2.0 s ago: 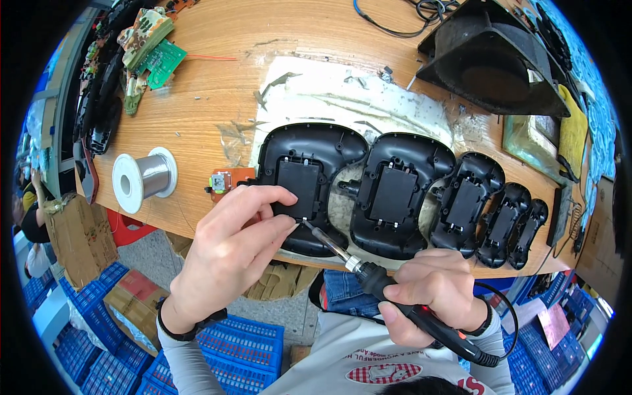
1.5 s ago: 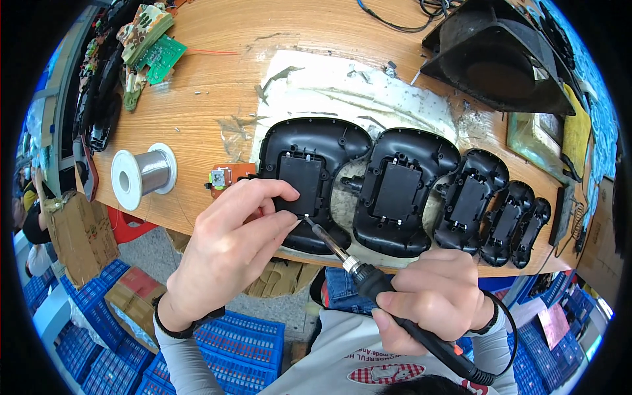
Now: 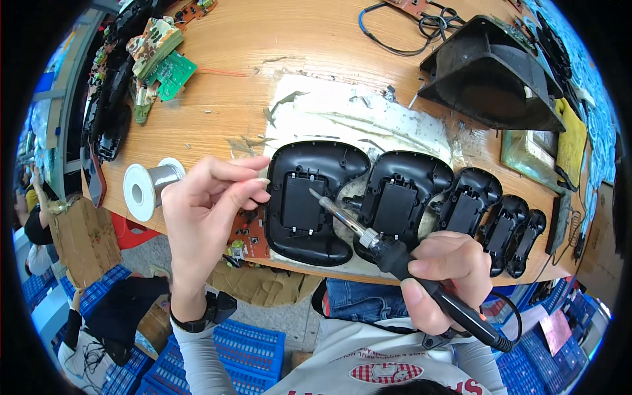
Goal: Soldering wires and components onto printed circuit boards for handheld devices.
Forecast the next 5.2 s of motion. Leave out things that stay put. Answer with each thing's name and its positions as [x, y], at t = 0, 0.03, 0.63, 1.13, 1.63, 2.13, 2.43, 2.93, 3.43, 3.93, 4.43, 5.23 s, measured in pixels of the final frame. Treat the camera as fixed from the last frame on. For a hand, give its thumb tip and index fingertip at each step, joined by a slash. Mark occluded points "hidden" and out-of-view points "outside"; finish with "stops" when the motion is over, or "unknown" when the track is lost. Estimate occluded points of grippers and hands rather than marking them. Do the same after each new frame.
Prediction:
black soldering iron: [410, 269] [410, 267] [408, 257] [405, 253] [392, 250] [387, 247] [377, 254] [365, 268] [381, 281] [423, 300] [446, 307] [494, 295]
brown circuit board with wires: [247, 233] [247, 232] [235, 227] [239, 230] [247, 224] [248, 223] [248, 224] [249, 223] [250, 226] [251, 226] [246, 227] [235, 216]
brown circuit board with wires: hidden hidden [196, 9] [196, 9] [196, 9] [196, 9] [196, 9] [196, 9] [196, 9] [196, 9] [196, 9] [159, 94]
left hand: [247, 178]/[250, 170] [247, 177]/[253, 167] [216, 164]/[211, 148] [238, 169]/[239, 159] [270, 186]/[266, 180] [269, 183]/[268, 178] [269, 183]/[269, 177] [268, 184]/[269, 177] [270, 184]/[270, 179] [274, 188]/[270, 180] [269, 184]/[267, 174] [109, 112]/[115, 75]
right hand: [393, 285]/[412, 269] [393, 284]/[413, 267] [391, 269]/[413, 252] [390, 261]/[409, 246] [379, 256]/[395, 245] [369, 253]/[387, 242] [364, 262]/[379, 251] [358, 271]/[368, 272] [377, 282]/[389, 295] [417, 309]/[426, 311] [438, 319]/[453, 318] [453, 321]/[467, 321]

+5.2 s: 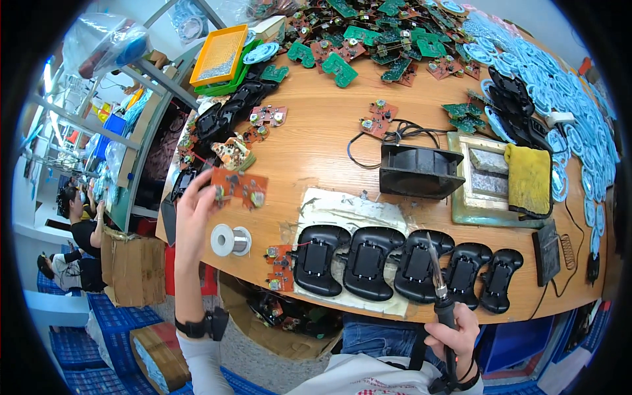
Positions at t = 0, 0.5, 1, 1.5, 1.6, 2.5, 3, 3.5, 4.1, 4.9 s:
black soldering iron: [445, 311] [381, 301] [389, 281] [397, 282] [400, 279] [425, 296] [420, 300] [416, 314] [410, 318] [408, 317]
brown circuit board with wires: [239, 188] [369, 278] [318, 270] [329, 274] [326, 258] [318, 247] stops
left hand: [216, 191]/[217, 171] [341, 276]/[343, 249] [315, 251]/[316, 237] [345, 260]/[345, 249] [355, 283]/[358, 265] [345, 286]/[351, 280] [352, 281]/[356, 275] [350, 283]/[358, 276] [349, 284]/[360, 277] [341, 288]/[358, 276]
right hand: [415, 335]/[419, 328] [379, 328]/[369, 317] [370, 303]/[377, 298] [372, 299]/[380, 294] [375, 300]/[380, 292] [401, 325]/[402, 311] [401, 325]/[402, 310] [406, 333]/[415, 322] [404, 336]/[409, 322] [406, 331]/[409, 318]

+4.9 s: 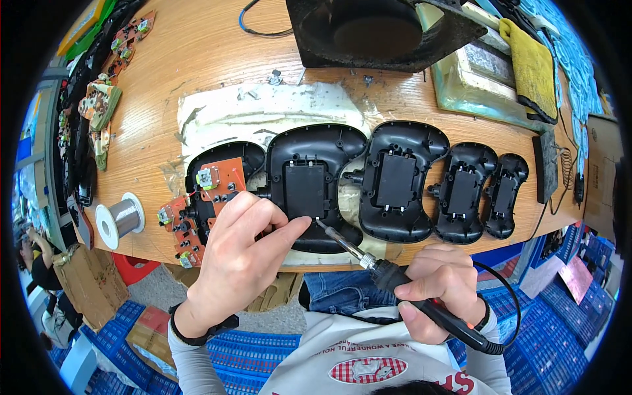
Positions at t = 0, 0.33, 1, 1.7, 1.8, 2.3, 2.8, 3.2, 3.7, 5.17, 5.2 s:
black soldering iron: [400, 283] [398, 291] [409, 295] [413, 286] [412, 284] [403, 253] [400, 242] [394, 236] [386, 234] [463, 269] [469, 267]
brown circuit board with wires: [221, 185] [223, 184] [223, 183] [227, 198] [228, 203] [231, 212] [231, 211] [237, 218] [238, 219] [241, 225] [240, 224]
left hand: [280, 244]/[300, 221] [287, 237]/[304, 222] [289, 233]/[305, 221] [262, 226]/[271, 191] [251, 211]/[255, 187] [259, 179]/[261, 164] [256, 181]/[261, 163] [271, 177]/[271, 167] stops
right hand: [399, 304]/[403, 290] [399, 310]/[402, 300] [406, 316]/[416, 307] [411, 311]/[418, 299] [414, 307]/[416, 296] [405, 280]/[410, 263] [401, 269]/[410, 252] [396, 262]/[403, 243] [383, 256]/[388, 237] [457, 290]/[479, 273] [464, 286]/[487, 269]

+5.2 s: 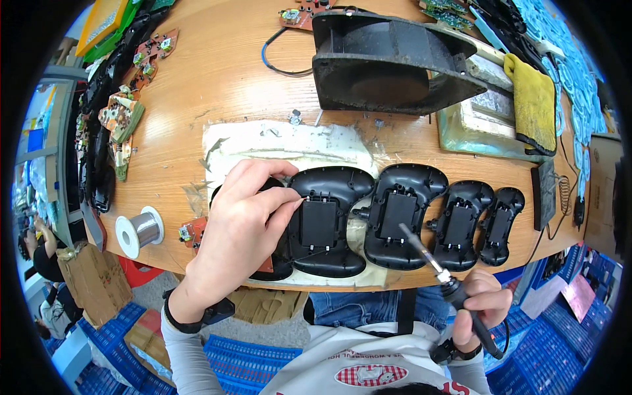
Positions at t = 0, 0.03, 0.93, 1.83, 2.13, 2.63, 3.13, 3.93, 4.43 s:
black soldering iron: [455, 294] [461, 292] [509, 265] [480, 249] [480, 254] [472, 277] [478, 269] [469, 260] [449, 256]
brown circuit board with wires: [259, 247] [258, 246] [245, 233] stops
brown circuit board with wires: [156, 48] [156, 48] [143, 42] [375, 306] [399, 312] [445, 313] [469, 303] [385, 308] [367, 292]
left hand: [291, 205]/[291, 197] [290, 205]/[289, 197] [155, 70]/[149, 62] [398, 305]/[392, 300] [417, 304]/[413, 297] [418, 312]/[428, 294] [418, 309]/[429, 290] [351, 296]/[357, 282] [339, 245]/[337, 204]
right hand: [449, 313]/[470, 299] [456, 309]/[478, 294] [524, 262]/[521, 270] [434, 267]/[465, 263] [451, 261]/[465, 263] [449, 275]/[463, 280] [443, 275]/[468, 280] [426, 271]/[455, 273] [405, 271]/[438, 274]

